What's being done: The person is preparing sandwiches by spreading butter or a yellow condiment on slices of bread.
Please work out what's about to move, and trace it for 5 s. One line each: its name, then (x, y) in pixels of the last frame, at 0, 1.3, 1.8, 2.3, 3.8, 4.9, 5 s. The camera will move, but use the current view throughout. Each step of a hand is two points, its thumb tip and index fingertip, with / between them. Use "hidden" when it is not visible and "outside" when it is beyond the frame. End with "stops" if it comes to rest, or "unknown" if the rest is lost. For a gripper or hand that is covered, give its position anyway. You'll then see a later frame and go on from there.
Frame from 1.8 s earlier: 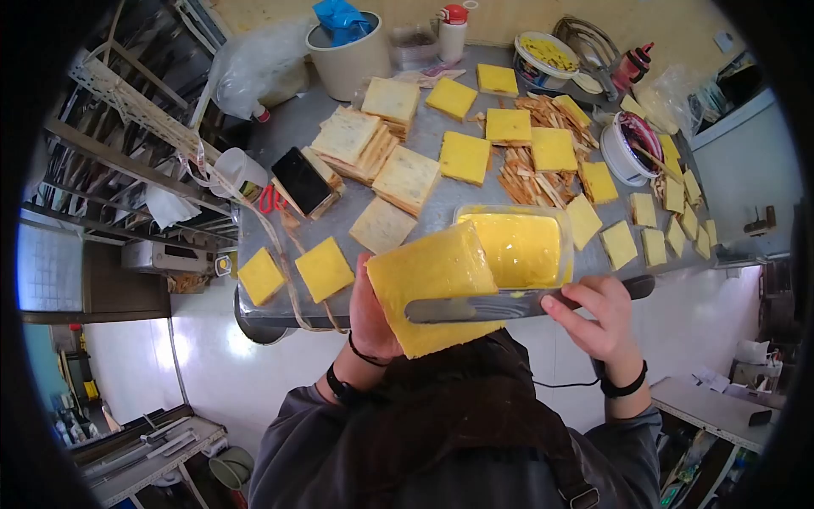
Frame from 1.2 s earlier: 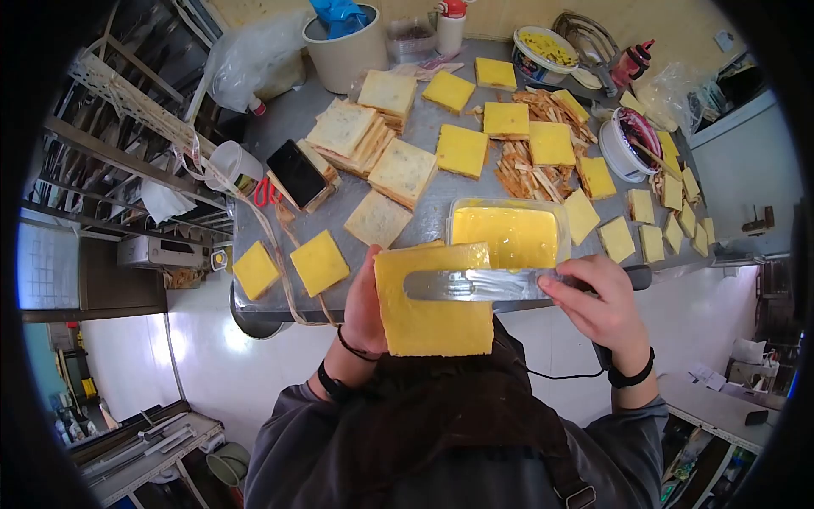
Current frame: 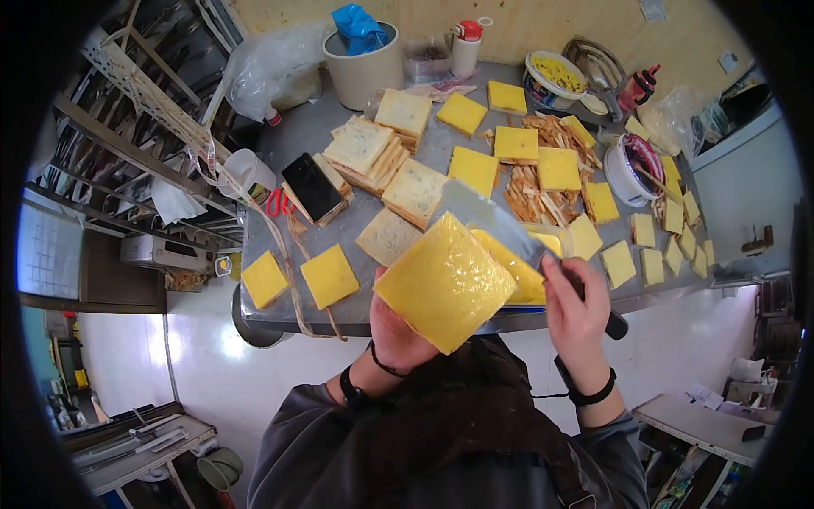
metal spatula with black handle: (532, 255) (479, 298) (477, 292) (534, 254) (456, 299) (491, 308) (503, 322)
sandwich fully coated in yellow spread: (445, 282) (431, 271) (430, 272) (421, 270) (394, 258) (360, 258) (357, 258)
left hand: (382, 266)/(441, 247) (370, 267)/(412, 245) (371, 268)/(414, 244) (365, 263)/(410, 239) (345, 270)/(375, 243) (318, 273)/(342, 241) (315, 272)/(340, 239)
right hand: (553, 282)/(549, 258) (508, 332)/(501, 306) (507, 321)/(496, 299) (550, 288)/(548, 263) (490, 332)/(479, 312) (505, 334)/(505, 321) (512, 343)/(510, 335)

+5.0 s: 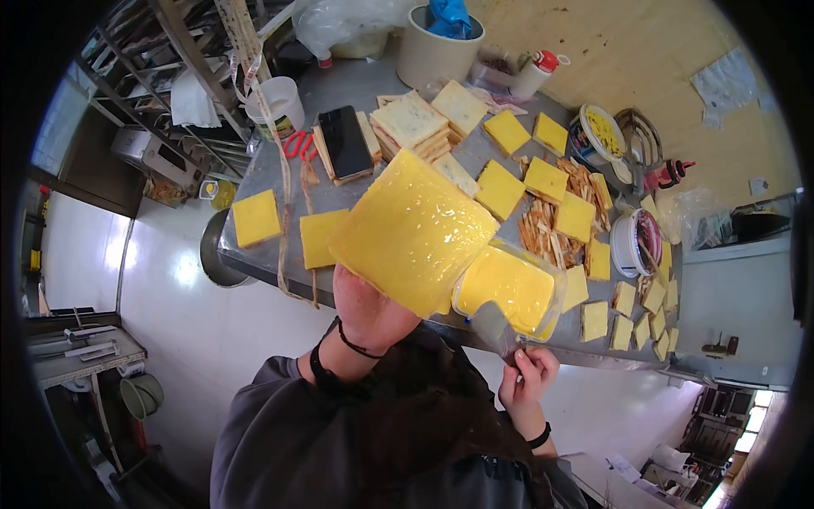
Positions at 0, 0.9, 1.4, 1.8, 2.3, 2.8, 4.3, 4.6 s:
metal spatula with black handle: (504, 341) (485, 297) (434, 329) (530, 365) (538, 351) (535, 349) (563, 319) (545, 330)
sandwich fully coated in yellow spread: (412, 234) (435, 241) (435, 245) (446, 254) (443, 264) (459, 266) (463, 284) (451, 267)
left hand: (355, 232)/(404, 209) (374, 238)/(423, 217) (365, 254)/(420, 229) (409, 258)/(442, 232) (429, 296)/(440, 241) (444, 315)/(457, 243) (414, 256)/(467, 239) (401, 243)/(456, 225)
right hand: (505, 362)/(509, 355) (504, 350)/(506, 328) (459, 358)/(456, 344) (567, 379)/(556, 371) (595, 375)/(564, 352) (596, 373)/(562, 349) (582, 350)/(568, 340) (563, 354)/(548, 346)

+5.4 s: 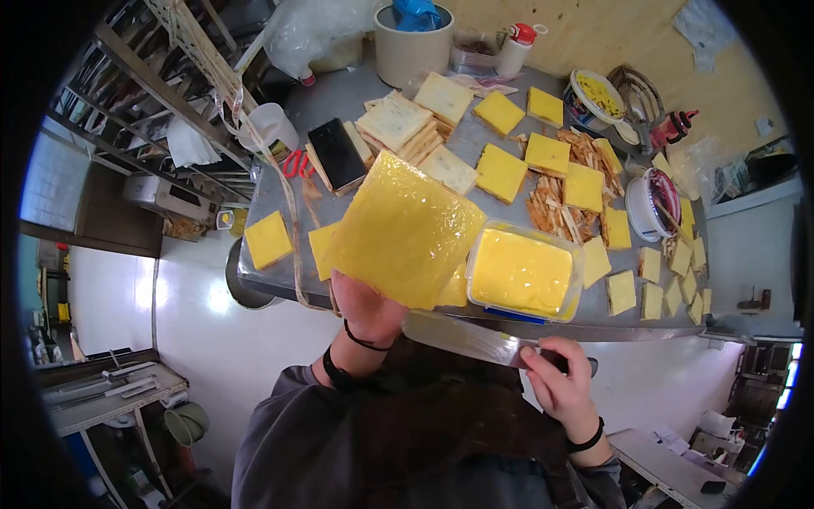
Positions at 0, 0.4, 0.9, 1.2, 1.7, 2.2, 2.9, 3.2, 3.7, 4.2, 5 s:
metal spatula with black handle: (499, 347) (460, 269) (517, 324) (513, 311) (508, 308) (498, 287) (498, 288) (556, 258) (572, 272) (571, 276) (574, 283)
sandwich fully coated in yellow spread: (404, 230) (427, 245) (394, 225) (427, 243) (431, 241) (457, 251) (461, 264) (450, 284) (336, 244) (266, 247) (259, 194)
left hand: (339, 241)/(378, 213) (377, 242)/(435, 212) (332, 218)/(381, 175) (373, 218)/(419, 184) (369, 219)/(427, 187) (397, 231)/(458, 213) (405, 241)/(461, 229) (420, 252)/(464, 241) (289, 247)/(315, 222) (230, 265)/(251, 237) (222, 191)/(251, 185)
right hand: (529, 368)/(525, 353) (490, 316)/(500, 290) (529, 352)/(538, 337) (533, 333)/(546, 325) (525, 339)/(530, 321) (516, 316)/(521, 301) (512, 320)/(514, 298) (563, 293)/(565, 273) (578, 311)/(579, 294) (579, 311)/(578, 295) (580, 318)/(580, 303)

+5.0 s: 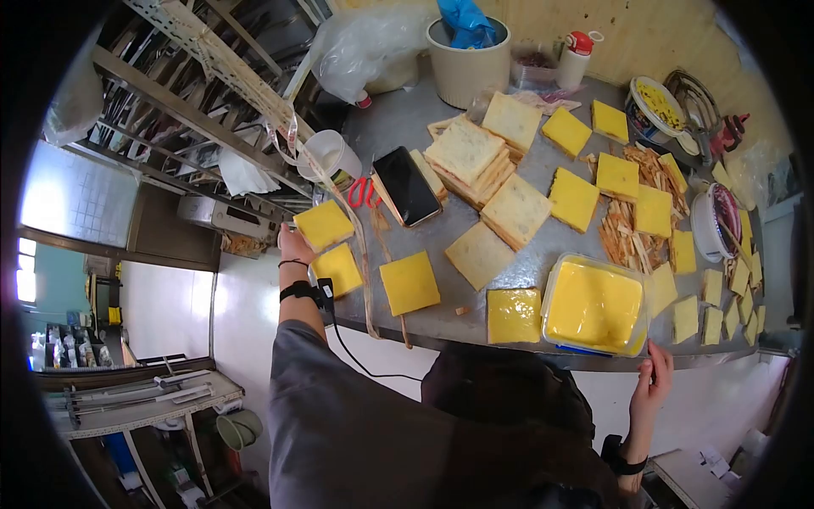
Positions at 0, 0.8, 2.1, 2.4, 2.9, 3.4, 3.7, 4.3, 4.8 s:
metal spatula with black handle: (646, 324) (649, 321) (671, 364) (649, 358) (617, 356) (613, 364) (646, 357) (628, 401) (642, 387)
square white bread sandwich: (480, 255) (480, 255) (476, 269) (459, 298) (443, 312) (509, 302) (561, 336) (555, 330) (542, 317)
left hand: (283, 222)/(314, 214) (283, 208)/(291, 209) (464, 275)/(461, 246) (441, 308)/(439, 274) (406, 320)/(422, 291) (466, 301)/(491, 277) (517, 312)/(551, 303) (505, 308)/(544, 295) (478, 303)/(525, 276)
right hand: (649, 361)/(650, 345) (653, 353)/(654, 338) (684, 375)/(681, 372) (666, 362)/(666, 365) (635, 363)/(633, 363) (631, 374)/(619, 371) (662, 387)/(659, 373) (644, 415)/(644, 407) (654, 404)/(658, 396)

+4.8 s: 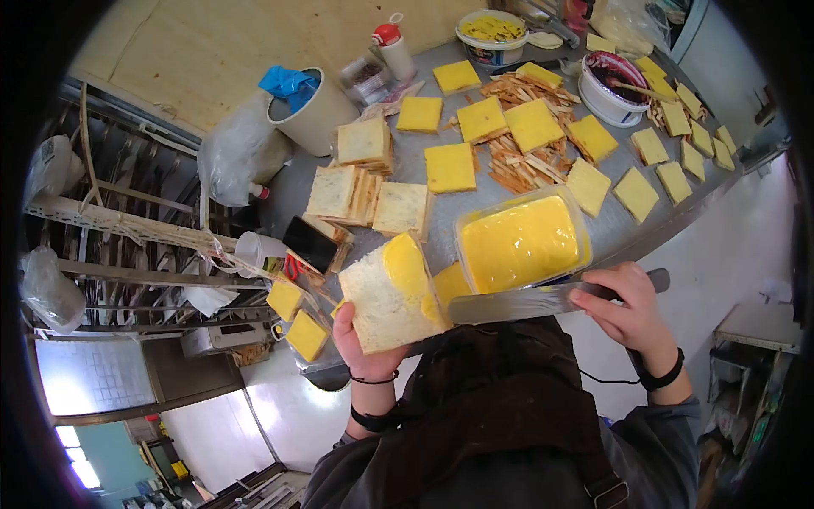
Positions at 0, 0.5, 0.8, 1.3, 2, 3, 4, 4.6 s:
metal spatula with black handle: (553, 299) (530, 261) (520, 299) (503, 297) (496, 294) (521, 232) (537, 285) (507, 273)
square white bread sandwich: (394, 293) (426, 315) (409, 304) (411, 286) (388, 282) (357, 291) (365, 296) (394, 307)
left hand: (339, 309)/(374, 269) (378, 321)/(407, 275) (361, 314)/(385, 270) (364, 300)/(395, 267) (356, 321)/(369, 273) (309, 327)/(332, 279) (327, 328)/(339, 289) (346, 319)/(378, 283)
right hand: (588, 307)/(575, 299) (570, 275)/(554, 261) (550, 304)/(538, 299) (537, 315)/(529, 304) (527, 328)/(519, 308) (516, 243)/(513, 235) (557, 285)/(549, 289) (536, 283)/(520, 261)

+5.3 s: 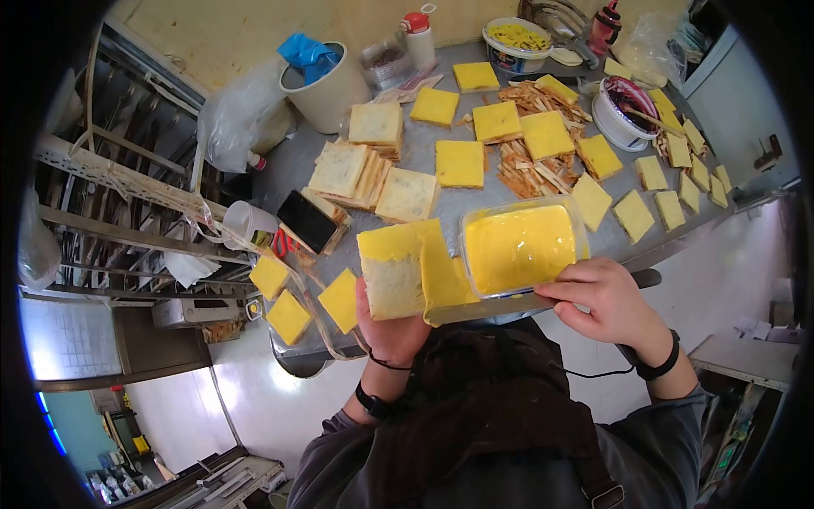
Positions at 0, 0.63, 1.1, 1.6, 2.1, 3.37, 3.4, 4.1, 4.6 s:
metal spatula with black handle: (534, 300) (537, 219) (517, 237) (515, 292) (490, 288) (496, 254) (502, 246) (476, 310) (534, 252)
square white bread sandwich: (404, 268) (483, 224) (458, 221) (355, 234) (376, 240) (391, 234) (392, 234) (396, 238) (414, 245)
left hand: (360, 279)/(391, 247) (434, 228)/(469, 200) (416, 241)/(449, 198) (320, 269)/(334, 214) (347, 291)/(364, 233) (354, 280)/(374, 226) (355, 280)/(376, 227) (370, 295)/(385, 238) (372, 280)/(403, 237)
right hand: (562, 307)/(549, 292) (562, 261)/(541, 266) (545, 280)/(544, 247) (534, 317)/(540, 283) (517, 313)/(510, 284) (529, 289)/(518, 267) (532, 278)/(522, 258) (510, 326)/(496, 308) (562, 279)/(562, 242)

